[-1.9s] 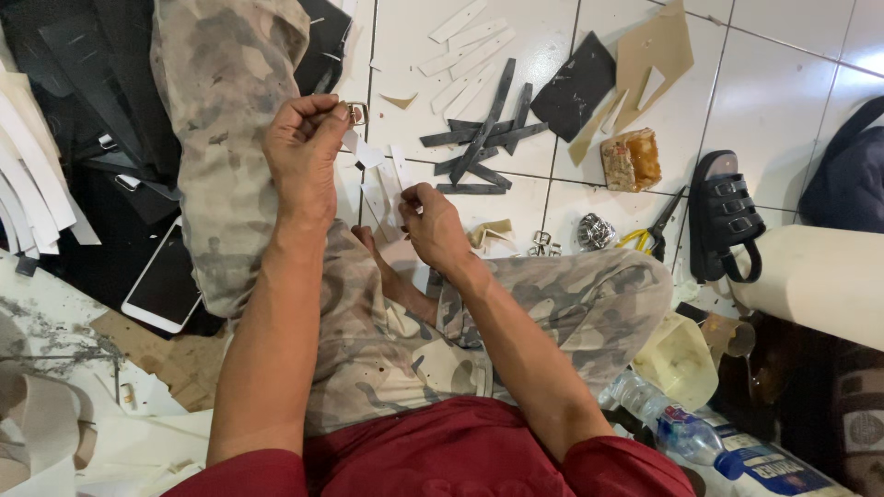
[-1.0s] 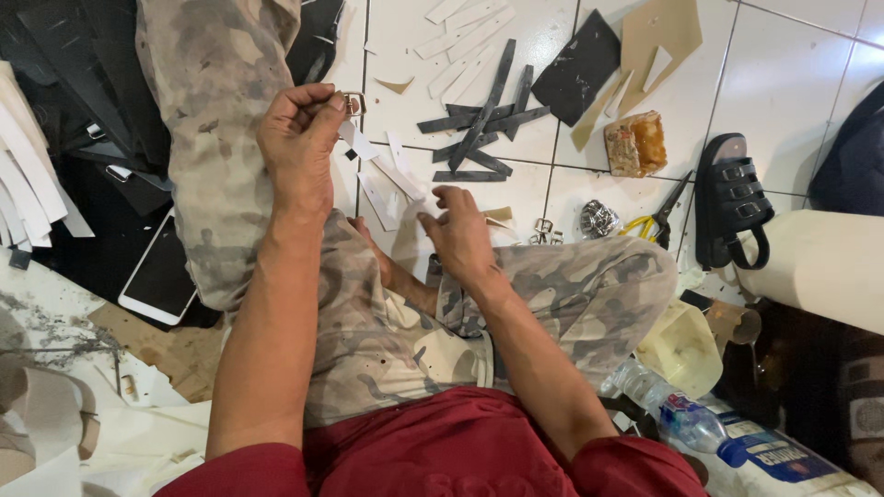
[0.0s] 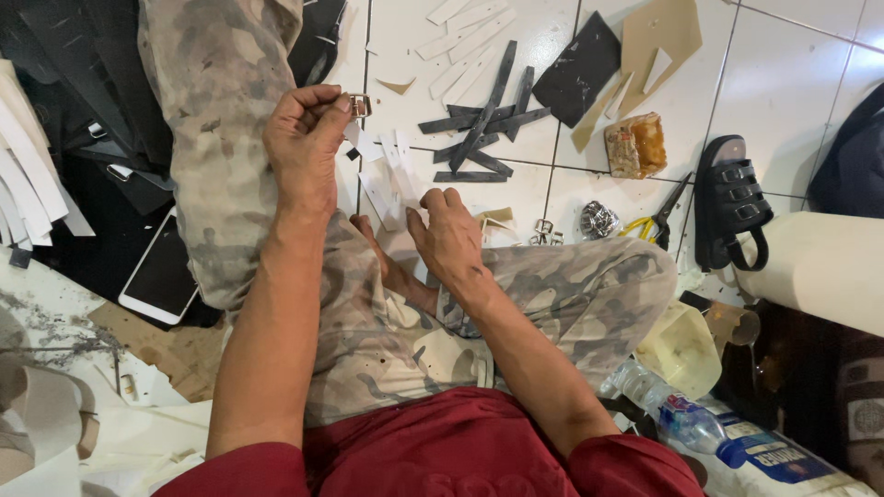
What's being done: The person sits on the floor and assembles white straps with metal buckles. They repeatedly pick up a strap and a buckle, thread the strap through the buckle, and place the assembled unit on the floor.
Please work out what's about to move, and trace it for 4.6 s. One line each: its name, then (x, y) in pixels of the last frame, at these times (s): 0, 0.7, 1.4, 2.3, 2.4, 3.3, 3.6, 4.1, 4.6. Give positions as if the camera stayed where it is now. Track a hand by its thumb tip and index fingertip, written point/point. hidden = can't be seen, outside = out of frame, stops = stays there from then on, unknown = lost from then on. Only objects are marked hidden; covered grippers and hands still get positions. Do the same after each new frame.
right hand: (413, 213)/(426, 207) (398, 218)/(413, 209) (426, 247)/(436, 245) (408, 236)/(405, 217) (408, 235)/(405, 216) (409, 234)/(413, 226) (417, 236)/(421, 235) stops

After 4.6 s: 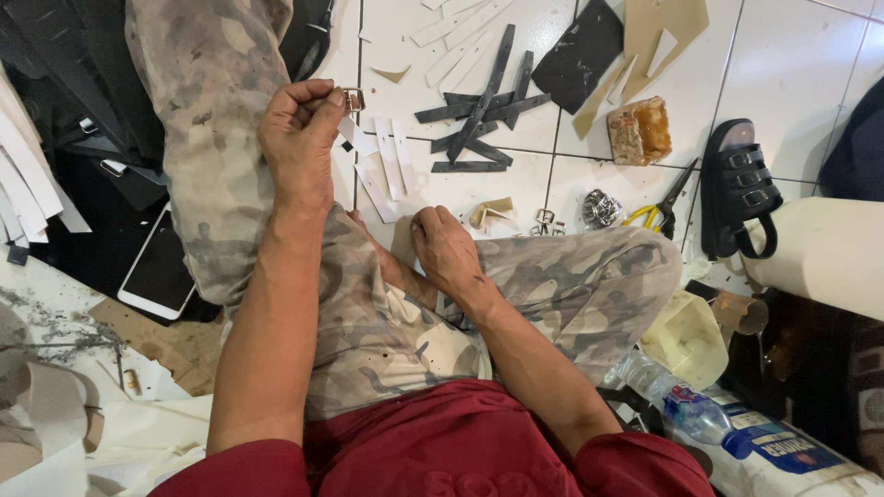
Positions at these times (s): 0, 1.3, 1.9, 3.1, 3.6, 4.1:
metal buckle: (352, 99) (353, 100) (353, 101) (424, 192) (392, 153) (350, 131)
white strap: (356, 135) (357, 137) (357, 138) (420, 214) (408, 205) (369, 205)
left hand: (339, 93)/(330, 86) (341, 95)/(330, 88) (340, 95)/(331, 89) (419, 188)/(416, 174) (383, 149)/(375, 138) (341, 125)/(326, 117)
right hand: (419, 227)/(424, 228) (418, 226)/(425, 225) (419, 223)/(425, 224) (438, 194)/(429, 190) (412, 224)/(418, 211) (382, 226)/(381, 215)

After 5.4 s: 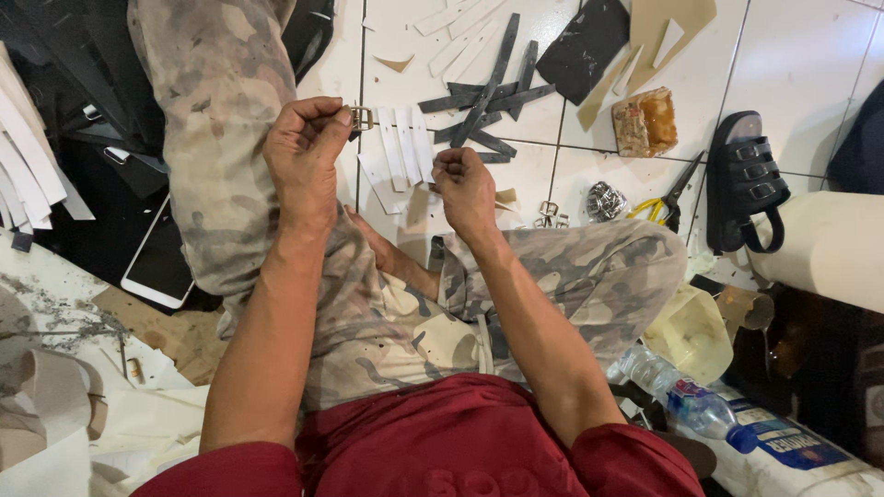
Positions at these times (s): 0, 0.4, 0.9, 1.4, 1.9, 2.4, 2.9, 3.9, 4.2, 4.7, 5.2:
metal buckle: (360, 117) (361, 117) (329, 94) (310, 94) (315, 82) (319, 82) (333, 96) (344, 108) (336, 98) (321, 79) (346, 91)
white strap: hidden hidden outside outside outside outside (393, 152) (344, 176) stops
left hand: (351, 112)/(336, 104) (349, 110)/(336, 100) (318, 88)/(300, 80) (293, 87)/(279, 81) (299, 78)/(284, 67) (303, 77)/(290, 68) (321, 90)/(307, 82) (322, 101)/(309, 94) (319, 95)/(305, 84) (305, 77)/(292, 66) (328, 87)/(322, 78)
right hand: (436, 172)/(441, 158) (433, 172)/(440, 158) (444, 168)/(446, 150) (453, 30)/(464, 10) outside outside (401, 161)/(394, 134) (368, 156)/(360, 137) (447, 0)/outside outside outside

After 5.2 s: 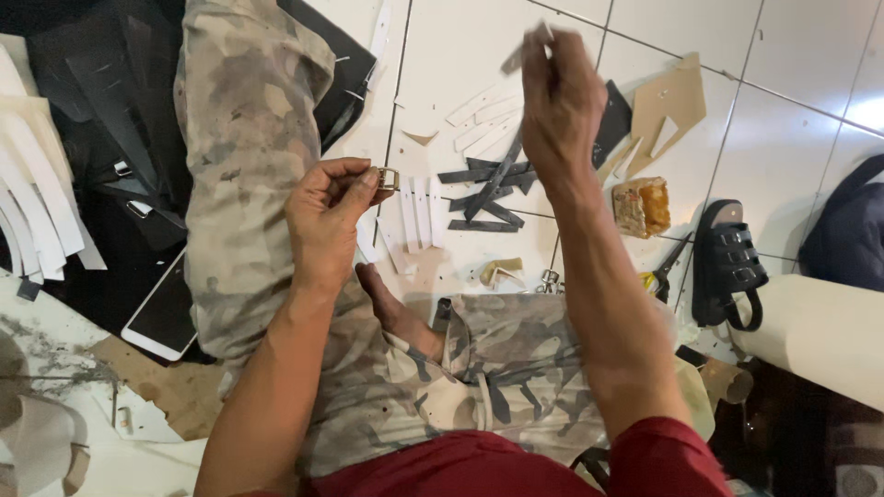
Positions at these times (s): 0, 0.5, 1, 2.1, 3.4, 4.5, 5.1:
metal buckle: (387, 179) (441, 236) (501, 314) (499, 323) (508, 326) (482, 312) (493, 319)
white strap: (525, 50) (506, 285) (525, 323) (536, 318) (516, 336) (500, 324) (499, 327)
left hand: (372, 176)/(365, 165) (432, 231)/(425, 219) (498, 310)/(491, 294) (494, 314)/(499, 300) (528, 332)/(522, 320) (485, 302)/(471, 288) (491, 313)/(495, 305)
right hand: (532, 40)/(529, 59) (508, 294)/(512, 263) (524, 324)/(519, 317) (533, 325)/(521, 312) (503, 321)/(495, 313) (510, 328)/(516, 303) (492, 324)/(495, 322)

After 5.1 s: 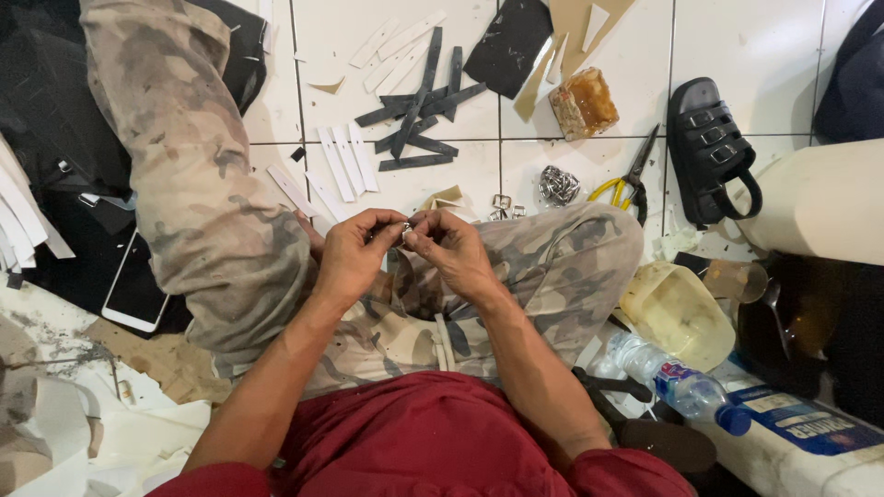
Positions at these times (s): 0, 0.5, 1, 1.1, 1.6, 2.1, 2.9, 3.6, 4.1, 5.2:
metal buckle: (406, 231) (410, 233) (401, 231) (404, 237) (407, 238) (406, 229) (400, 235) (407, 243) (407, 248) (416, 251)
white strap: (407, 235) (416, 235) (396, 225) (401, 236) (404, 240) (406, 241) (420, 248) (428, 251) (429, 262) (434, 252)
left hand: (401, 225)/(406, 217) (402, 230)/(412, 226) (396, 230)/(400, 215) (393, 226)/(392, 208) (386, 220)/(384, 209) (370, 205)/(370, 192) (391, 224)/(392, 212) (397, 232)/(404, 227) (412, 258)/(410, 235) (420, 252)/(421, 251)
right hand: (402, 234)/(411, 235) (409, 239)/(420, 231) (395, 250)/(405, 226) (388, 256)/(400, 223) (397, 246)/(406, 230) (411, 234)/(412, 225) (438, 211)/(416, 211) (415, 233)/(415, 238) (417, 245)/(417, 247) (460, 231)/(426, 245)

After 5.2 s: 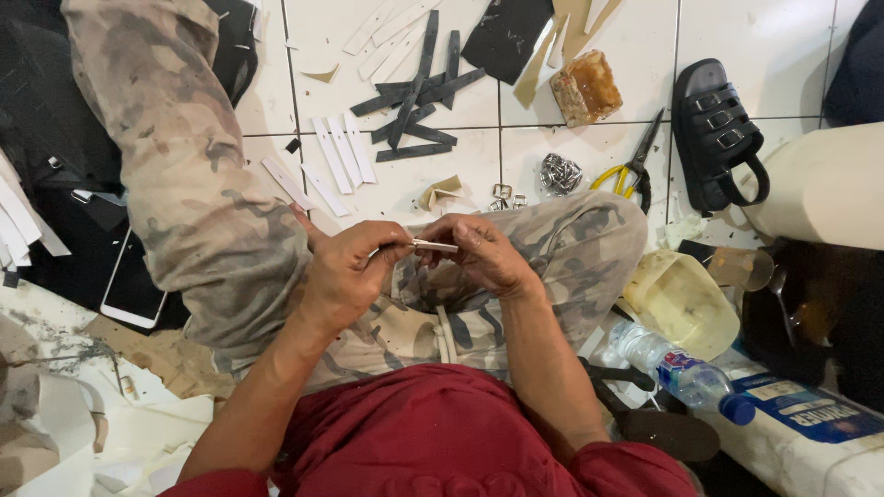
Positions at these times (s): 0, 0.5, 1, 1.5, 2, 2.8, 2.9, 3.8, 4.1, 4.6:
metal buckle: (413, 244) (419, 245) (414, 238) (409, 242) (405, 244) (415, 244) (419, 245) (397, 257) (394, 239) (394, 238)
white strap: (431, 246) (432, 245) (416, 238) (410, 242) (406, 244) (433, 240) (436, 242) (408, 255) (411, 240) (412, 243)
left hand: (416, 246)/(417, 245) (410, 246)/(418, 243) (399, 236)/(408, 225) (397, 235)/(407, 225) (393, 239)/(404, 230) (411, 247)/(417, 242) (410, 253)/(417, 246) (397, 265)/(393, 244) (394, 249)/(392, 232) (392, 245)/(399, 230)
right hand: (457, 223)/(424, 238) (444, 232)/(426, 233) (427, 231)/(420, 230) (421, 241)/(416, 225) (416, 242)/(411, 233) (420, 248)/(421, 235) (423, 253)/(430, 234) (409, 256)/(404, 248) (404, 244)/(407, 234) (397, 245)/(402, 244)

